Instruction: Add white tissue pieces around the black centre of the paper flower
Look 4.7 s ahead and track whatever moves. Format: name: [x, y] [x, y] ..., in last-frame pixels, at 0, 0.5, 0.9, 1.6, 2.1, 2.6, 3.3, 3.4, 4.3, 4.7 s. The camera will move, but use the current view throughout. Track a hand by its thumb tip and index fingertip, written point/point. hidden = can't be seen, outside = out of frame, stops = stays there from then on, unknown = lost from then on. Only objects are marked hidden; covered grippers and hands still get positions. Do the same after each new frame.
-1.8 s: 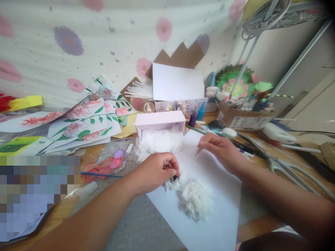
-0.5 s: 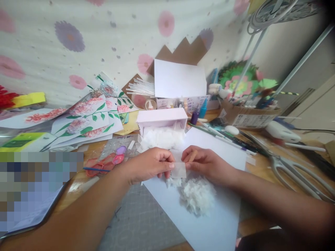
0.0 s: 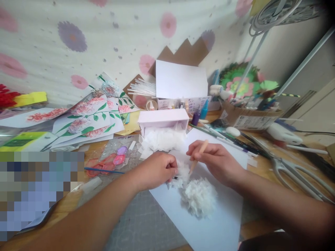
thin wooden stick: [199, 155] [190, 161] [189, 165] [191, 162] [193, 142] [186, 139] [195, 143] [194, 146] [192, 164] [189, 163]
white tissue piece: [182, 169] [180, 172] [179, 173] [180, 177] hidden hidden hidden hidden hidden hidden
white tissue piece: hidden hidden hidden hidden hidden hidden [178, 147] [177, 155] [178, 175] [180, 174]
left hand: [179, 171]/[175, 176] [179, 171]/[175, 175] [177, 171]/[177, 177] [173, 174]/[179, 180] [164, 152]/[164, 155] [165, 153]/[165, 156] [176, 152]/[175, 140] [175, 155]/[175, 153] [179, 168]/[177, 171] [177, 170]/[176, 172]
right hand: [193, 155]/[192, 160] [184, 165]/[185, 172] [184, 169]/[187, 176] [186, 165]/[187, 171] [193, 137]/[192, 141] [185, 134]/[184, 138] [192, 140]/[188, 146] [191, 145]/[187, 150] [188, 172]/[192, 176] [189, 165]/[189, 169]

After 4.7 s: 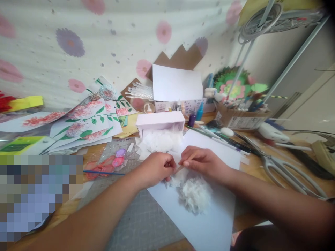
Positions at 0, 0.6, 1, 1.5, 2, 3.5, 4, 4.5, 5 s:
thin wooden stick: [185, 162] [183, 166] [185, 162] [186, 166] [185, 166] [185, 143] [179, 144] [183, 145] [183, 162]
white tissue piece: hidden hidden hidden hidden hidden [178, 145] [170, 144] [164, 144] [172, 171]
left hand: [175, 170]/[174, 172] [173, 174]/[174, 177] [172, 178]/[175, 183] [168, 177]/[175, 175] [164, 177]/[169, 181] [165, 154]/[166, 156] [168, 147]/[165, 151] [164, 146]/[163, 150] [169, 177]/[166, 180]
right hand: [185, 164]/[185, 169] [177, 173]/[183, 178] [185, 163]/[186, 168] [182, 175]/[180, 178] [182, 174]/[182, 178] [185, 135]/[186, 139] [181, 139]/[180, 144] [186, 141]/[184, 146] [179, 166]/[182, 171]

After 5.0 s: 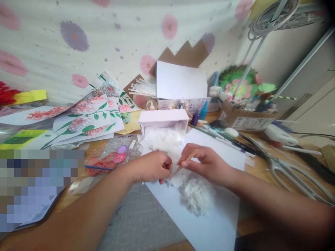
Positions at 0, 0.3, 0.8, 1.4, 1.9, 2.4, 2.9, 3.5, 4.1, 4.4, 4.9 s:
thin wooden stick: [186, 160] [183, 164] [187, 165] [188, 147] [185, 148] [180, 154] [188, 162] [184, 159] [188, 165] [184, 159] [182, 168]
white tissue piece: hidden hidden hidden hidden [177, 148] [171, 160] [172, 166] [174, 152] [176, 166] [176, 170] [174, 177]
left hand: [171, 175]/[168, 178] [173, 175]/[170, 178] [172, 175]/[176, 172] [171, 184]/[178, 181] [169, 181]/[171, 186] [173, 156]/[170, 157] [172, 161]/[173, 162] [173, 154]/[169, 156] [173, 170]/[173, 170] [170, 172]/[172, 172] [170, 173]/[171, 173]
right hand: [183, 164]/[185, 170] [178, 170]/[181, 175] [182, 170]/[184, 174] [188, 141]/[189, 147] [184, 141]/[185, 146] [182, 147]/[182, 153] [180, 167]/[185, 174] [183, 159]/[183, 164] [182, 173]/[184, 176] [181, 160]/[182, 165] [176, 174]/[179, 178]

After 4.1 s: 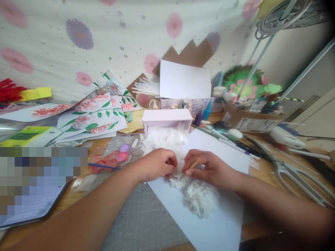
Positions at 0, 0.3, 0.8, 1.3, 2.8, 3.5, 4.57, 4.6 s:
thin wooden stick: [192, 165] [188, 159] [185, 168] [194, 146] [190, 165] [185, 166] [204, 148] [201, 149]
white tissue piece: [179, 167] [178, 170] [177, 177] hidden hidden hidden hidden hidden
white tissue piece: hidden hidden hidden hidden [178, 163] [175, 174] hidden hidden
left hand: [175, 171]/[176, 170] [173, 172]/[175, 172] [172, 174]/[173, 173] [172, 183]/[179, 179] [176, 167]/[172, 169] [173, 174]/[172, 177] [160, 152]/[157, 156] [159, 152]/[157, 156]
right hand: [186, 174]/[187, 177] [184, 160]/[185, 166] [179, 174]/[182, 179] [196, 141]/[194, 147] [182, 172]/[185, 177] [179, 170]/[181, 175] [209, 144]/[207, 149] [206, 146]/[204, 151]

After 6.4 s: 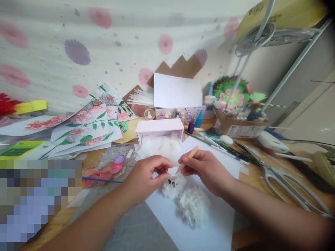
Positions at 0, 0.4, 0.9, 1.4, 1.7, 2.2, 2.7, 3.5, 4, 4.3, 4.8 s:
thin wooden stick: [188, 158] [185, 162] [176, 167] [183, 177] [188, 185] [181, 179] [181, 175] [179, 159] [175, 158] [186, 153] [178, 174]
white tissue piece: [174, 172] [170, 171] [173, 175] [168, 173] [171, 179] [170, 184] hidden hidden hidden hidden hidden
white tissue piece: hidden hidden hidden hidden hidden hidden hidden hidden [169, 156] [170, 169] [170, 183]
left hand: [169, 174]/[174, 169] [166, 168]/[167, 171] [169, 169]/[169, 169] [165, 168]/[164, 170] [168, 176]/[168, 180] [167, 177]/[168, 180] [168, 186]/[170, 186] [163, 189]/[169, 192] stops
right hand: [182, 158]/[181, 163] [181, 164]/[180, 169] [178, 164]/[179, 171] [177, 183]/[175, 185] [182, 191]/[176, 189] [178, 182]/[174, 183] [181, 175]/[179, 177] [181, 157]/[182, 161] [174, 154]/[176, 158] [178, 156]/[182, 161] [176, 181]/[176, 186]

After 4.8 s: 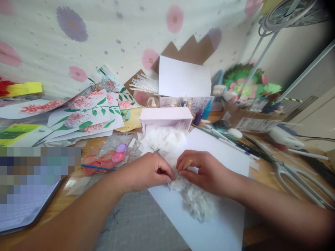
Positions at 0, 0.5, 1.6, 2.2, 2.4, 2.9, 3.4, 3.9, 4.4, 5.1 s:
thin wooden stick: [186, 165] [194, 151] [190, 153] [187, 160] [186, 161] [186, 167] [187, 160] [191, 161] [180, 145] [191, 147]
white tissue piece: hidden hidden [174, 167] [174, 170] [174, 171] [175, 176] hidden hidden hidden hidden
left hand: [169, 179]/[176, 182] [169, 178]/[174, 178] [162, 209]/[183, 187] [164, 213]/[183, 189] [164, 213]/[183, 190] [166, 181]/[174, 176] [167, 189]/[176, 181] [166, 201]/[181, 179] [164, 211]/[182, 179] [162, 212]/[181, 181]
right hand: [183, 173]/[184, 179] [196, 147]/[197, 153] [184, 155]/[187, 158] [181, 168]/[184, 173] [181, 169]/[183, 174] [182, 175]/[185, 178] [180, 167]/[185, 172] [189, 160]/[191, 165] [178, 142]/[180, 146] [190, 141]/[191, 146]

